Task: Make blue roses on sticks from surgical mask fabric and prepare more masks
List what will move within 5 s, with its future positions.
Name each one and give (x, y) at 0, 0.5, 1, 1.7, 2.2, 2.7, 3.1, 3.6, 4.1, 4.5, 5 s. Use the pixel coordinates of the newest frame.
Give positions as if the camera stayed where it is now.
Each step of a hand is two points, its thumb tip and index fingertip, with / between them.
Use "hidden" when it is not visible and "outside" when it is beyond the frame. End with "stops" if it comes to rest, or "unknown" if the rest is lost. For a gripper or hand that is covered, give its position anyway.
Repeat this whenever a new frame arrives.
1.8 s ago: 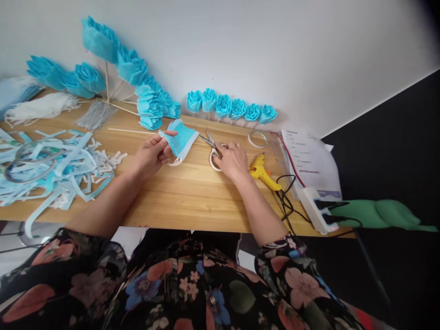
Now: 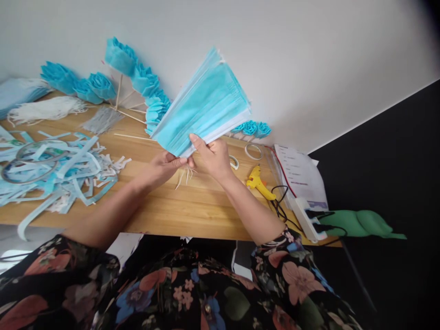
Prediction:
stack of blue surgical masks: (203, 106) (211, 114) (205, 120) (201, 131) (199, 134) (206, 159) (205, 159) (204, 160) (196, 150) (195, 152) (192, 159)
white-handled scissors: (230, 160) (230, 160) (230, 160) (230, 160) (220, 160) (230, 185) (214, 188) (207, 184) (207, 182) (207, 180) (209, 184)
bunch of white ear loops: (184, 175) (169, 185) (170, 178) (163, 184) (163, 187) (163, 185) (166, 187) (166, 189) (169, 191) (170, 182) (169, 185)
left hand: (190, 159)/(190, 163) (190, 154)/(185, 159) (189, 159)/(186, 163) (184, 157)/(181, 163) (184, 159)/(181, 164) (182, 158)/(179, 163) (189, 158)/(181, 166) (190, 159)/(181, 168) (192, 162)/(187, 165) (190, 160)/(178, 152) (191, 167)/(186, 175)
right hand: (190, 135)/(196, 155) (203, 126)/(200, 139) unknown

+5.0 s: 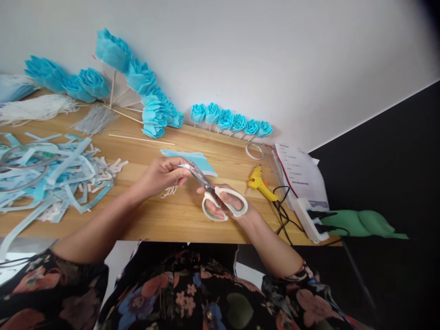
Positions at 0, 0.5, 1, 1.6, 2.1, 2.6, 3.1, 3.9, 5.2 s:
stack of blue surgical masks: (193, 162) (199, 167) (201, 166) (198, 162) (194, 162) (190, 149) (178, 146) (194, 165) (194, 165)
white-handled scissors: (212, 191) (206, 188) (207, 187) (204, 187) (211, 184) (227, 163) (231, 164) stops
bunch of white ear loops: (169, 191) (171, 191) (172, 190) hidden hidden (167, 181) (159, 171) (161, 166) (189, 147)
left hand: (192, 171)/(187, 179) (196, 174)/(186, 186) (196, 172)/(186, 184) (194, 174)/(188, 183) (194, 182)/(189, 188) (180, 153)/(173, 165) (161, 133)/(164, 131) (146, 118)/(154, 126) (191, 151)/(189, 157)
right hand: (222, 195)/(195, 193) (213, 190)/(191, 188) (211, 181)/(191, 187) (204, 176)/(184, 181) (211, 171)/(190, 176) (228, 168)/(228, 160) (199, 153)/(188, 145) (168, 163)/(164, 163) (198, 145)/(189, 153)

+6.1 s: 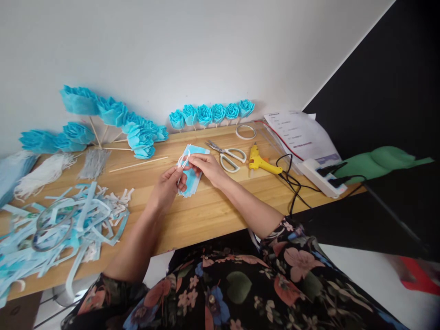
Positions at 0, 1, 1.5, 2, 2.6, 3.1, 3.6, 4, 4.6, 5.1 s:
left hand: (187, 167)/(188, 172) (185, 167)/(183, 176) (188, 168)/(185, 177) (185, 167)/(183, 175) (183, 165)/(183, 173) (186, 167)/(185, 178) (190, 169)/(186, 181) (191, 172)/(190, 180) (191, 171)/(191, 177) (188, 170)/(189, 175)

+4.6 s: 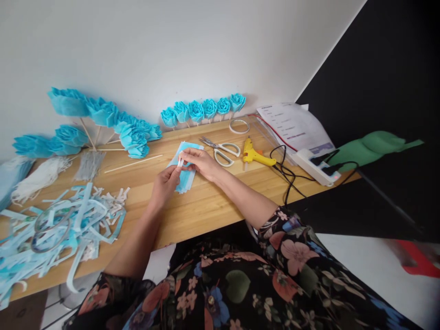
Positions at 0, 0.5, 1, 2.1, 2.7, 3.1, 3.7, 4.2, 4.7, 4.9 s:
stack of blue surgical masks: (186, 168) (186, 168) (186, 168) (186, 168) (186, 168) (186, 168) (183, 164) (175, 159) stops
bunch of white ear loops: (181, 161) (183, 161) (142, 172) (33, 177) hidden hidden hidden hidden hidden hidden
yellow hot glue gun: (255, 154) (255, 154) (255, 154) (255, 154) (255, 154) (255, 154) (255, 154) (255, 154) (251, 150) (254, 145)
left hand: (184, 167)/(185, 173) (181, 166)/(183, 171) (134, 172)/(136, 181) (33, 174)/(29, 172) (49, 181)/(43, 183) unknown
right hand: (180, 153)/(181, 160) (178, 157)/(175, 152) (175, 159)/(171, 158) (183, 146)/(181, 151) (191, 135)/(188, 142) (208, 126)/(202, 132) (206, 158)/(203, 153) (212, 164)/(215, 150) (260, 156)/(253, 148) (260, 148)/(255, 141)

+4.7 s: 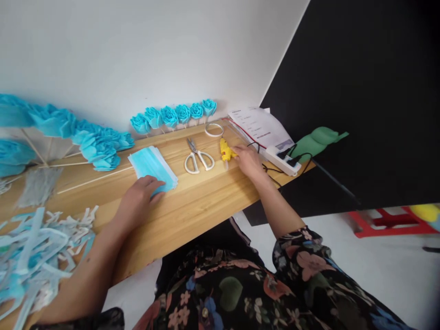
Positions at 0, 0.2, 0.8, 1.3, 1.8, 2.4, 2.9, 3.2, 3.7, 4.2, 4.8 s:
stack of blue surgical masks: (153, 169) (153, 170) (154, 173) (158, 139) (148, 162) (153, 170) (144, 169) (146, 168) (147, 163) (140, 163) (137, 169)
left hand: (162, 191)/(163, 184) (162, 190)/(164, 188) (128, 177)/(125, 162) (140, 173)/(132, 155) (151, 176)/(150, 170) (160, 182)/(159, 176) (157, 180)/(156, 176) (152, 177)/(152, 172) (149, 178)/(142, 168) (148, 177)/(144, 171) (149, 177)/(144, 176)
right hand: (236, 156)/(229, 149) (234, 149)/(230, 143) (154, 169)/(161, 166) (156, 149)/(157, 132) (150, 172)/(150, 158) (152, 178)/(152, 171) (153, 179)/(154, 177) (154, 174)/(154, 175) (155, 174)/(161, 178) (154, 174)/(159, 177) (153, 176)/(156, 178)

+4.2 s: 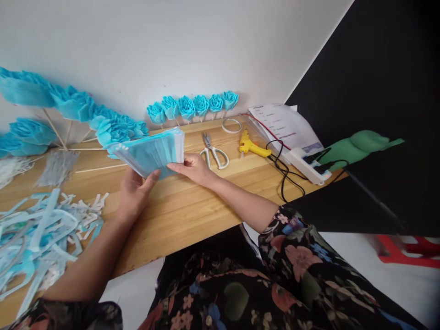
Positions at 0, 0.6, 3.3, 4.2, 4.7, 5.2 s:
stack of blue surgical masks: (153, 154) (149, 160) (156, 157) (161, 158) stops
left hand: (159, 169)/(155, 163) (160, 169)/(155, 168) (125, 158)/(151, 156) (144, 163)/(146, 172) (142, 161)/(135, 153) (147, 165)/(148, 169)
right hand: (166, 167)/(170, 171) (165, 169)/(168, 171) (169, 163)/(177, 169) (170, 161)/(171, 159) stops

